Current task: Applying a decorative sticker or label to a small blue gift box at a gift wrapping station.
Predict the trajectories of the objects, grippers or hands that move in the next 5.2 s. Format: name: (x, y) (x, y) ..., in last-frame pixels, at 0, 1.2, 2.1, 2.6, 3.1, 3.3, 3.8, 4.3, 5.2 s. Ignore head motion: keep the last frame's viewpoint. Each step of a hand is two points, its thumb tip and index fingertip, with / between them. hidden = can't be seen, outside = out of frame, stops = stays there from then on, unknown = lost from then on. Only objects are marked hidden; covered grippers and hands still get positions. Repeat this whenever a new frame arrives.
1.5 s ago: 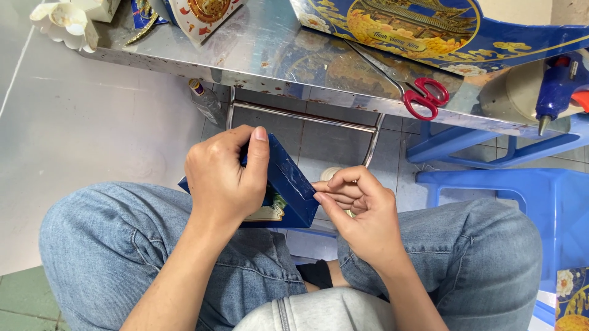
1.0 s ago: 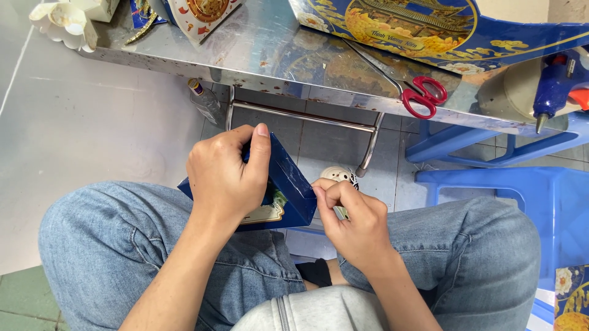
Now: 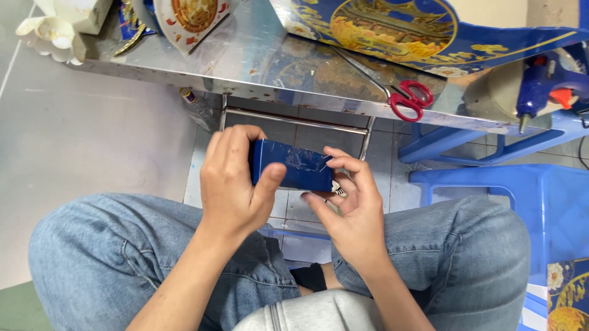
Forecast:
small blue gift box with cream label: (291, 167) (306, 162) (302, 157) (308, 157) (307, 160) (304, 160) (305, 160) (309, 161) (293, 143)
left hand: (282, 167)/(263, 142) (269, 187)/(306, 162) (279, 168)/(304, 163) (297, 170)/(314, 171) (306, 172)/(317, 172) (300, 175)/(318, 167) (303, 179)/(322, 168) (302, 182)/(324, 169) (286, 162)/(271, 132)
right hand: (303, 197)/(328, 167) (347, 185)/(360, 181) (338, 177)/(368, 172) (349, 165)/(382, 178) (350, 166)/(387, 175) (344, 162)/(375, 175) (351, 163)/(387, 172) (357, 163)/(391, 176) (322, 177)/(351, 176)

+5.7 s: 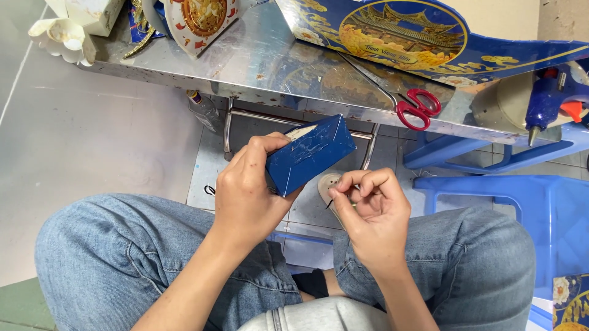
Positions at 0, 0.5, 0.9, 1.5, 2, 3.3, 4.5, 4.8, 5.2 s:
small blue gift box with cream label: (308, 155) (319, 167) (313, 174) (311, 171) (312, 172) (311, 167) (307, 173) stops
left hand: (300, 177)/(284, 144) (318, 188)/(298, 156) (298, 183)/(308, 168) (290, 185)/(303, 163) (283, 189)/(304, 169) (281, 191)/(301, 163) (275, 195)/(302, 171) stops
right hand: (333, 191)/(362, 198) (333, 190)/(368, 183) (343, 196)/(361, 198) (341, 191)/(364, 189) (344, 195)/(356, 198) (339, 190)/(365, 194) (333, 198)/(349, 194) (337, 192)/(350, 204) (337, 193)/(350, 196)

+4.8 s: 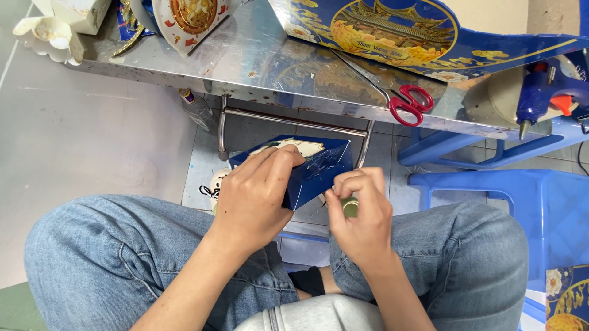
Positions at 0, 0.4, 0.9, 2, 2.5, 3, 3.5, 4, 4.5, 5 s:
small blue gift box with cream label: (304, 167) (302, 167) (302, 167) (298, 164) (299, 166) (292, 165) (296, 165) (295, 165) (288, 164) (307, 162)
left hand: (271, 192)/(295, 162) (271, 190)/(295, 164) (273, 190)/(295, 164) (267, 193)/(295, 167) (277, 186)/(306, 165) (300, 177)/(313, 177) (298, 176)/(311, 171) (285, 176)/(304, 171) (314, 180)/(313, 181) (285, 190)/(280, 152)
right hand: (332, 188)/(345, 200) (332, 189)/(345, 192) (334, 188)/(346, 191) (333, 190)/(338, 209) (336, 181)/(352, 194) (339, 182)/(353, 201) (344, 179)/(355, 199) (339, 181)/(357, 187) (343, 181)/(357, 194) (342, 179)/(369, 192)

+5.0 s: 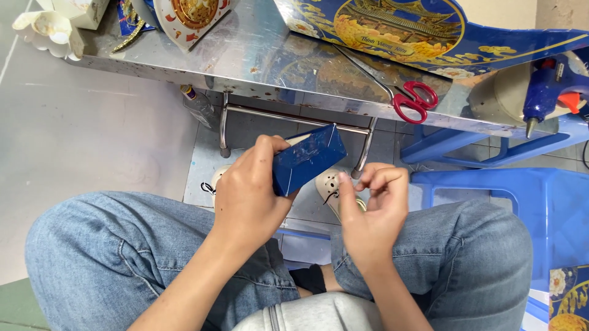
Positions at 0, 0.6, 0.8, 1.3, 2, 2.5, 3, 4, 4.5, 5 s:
small blue gift box with cream label: (307, 160) (301, 153) (304, 156) (324, 183) (328, 157) (330, 154) (328, 162) (326, 155) (325, 170) (320, 182)
left hand: (286, 188)/(280, 149) (294, 173)/(270, 142) (291, 177)/(274, 144) (318, 206)/(302, 166) (323, 195)/(314, 162) (325, 188)/(310, 182) (312, 177)/(291, 169) (298, 169)/(297, 185) (302, 170)/(304, 170) (294, 195)/(289, 179)
right hand: (343, 177)/(371, 190) (323, 187)/(331, 189) (316, 192)/(331, 195) (321, 207)/(347, 150) (328, 183)/(353, 167) (329, 184)/(362, 168) (323, 193)/(364, 164) (324, 185)/(355, 169) (319, 195)/(360, 164) (315, 207)/(345, 169)

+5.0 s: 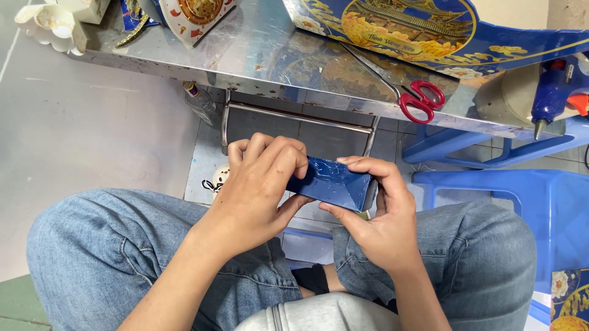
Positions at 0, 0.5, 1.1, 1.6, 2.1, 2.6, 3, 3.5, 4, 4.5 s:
small blue gift box with cream label: (326, 182) (328, 184) (321, 193) (316, 199) (322, 199) (326, 200) (335, 204) (332, 173) (317, 161) (309, 165)
left hand: (300, 194)/(295, 178) (315, 196)/(314, 185) (331, 215)/(331, 173) (325, 225)/(327, 184) (331, 223)/(335, 184) (336, 224)/(340, 182) (348, 237)/(327, 191) (309, 195)/(309, 155) (314, 179)/(311, 150) (298, 180)/(304, 161)
right hand: (321, 207)/(352, 168) (321, 210)/(362, 162) (321, 220)/(353, 170) (315, 229)/(342, 176) (324, 229)/(351, 177) (328, 231)/(353, 178) (337, 238)/(357, 181) (340, 198)/(385, 162) (344, 190)/(368, 168) (338, 191)/(361, 188)

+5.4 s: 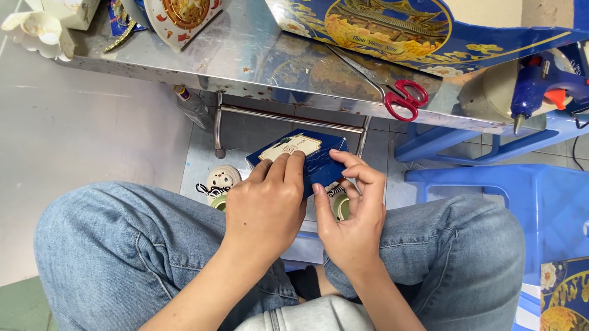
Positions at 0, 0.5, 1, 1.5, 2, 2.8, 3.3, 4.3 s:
small blue gift box with cream label: (301, 161) (305, 160) (304, 161) (313, 165) (310, 169) (309, 183) (308, 190) (309, 192)
left hand: (294, 192)/(296, 158) (297, 185)/(296, 156) (299, 188)/(292, 153) (297, 196)/(298, 154) (292, 200)/(299, 157) (280, 206)/(296, 162) (282, 209)/(302, 166) (291, 206)/(305, 153)
right hand: (317, 185)/(343, 179) (319, 190)/(349, 184) (314, 187)/(342, 184) (314, 183)/(352, 184) (323, 176)/(346, 179) (327, 179)/(324, 163) (320, 192)/(312, 175) (310, 195)/(309, 174)

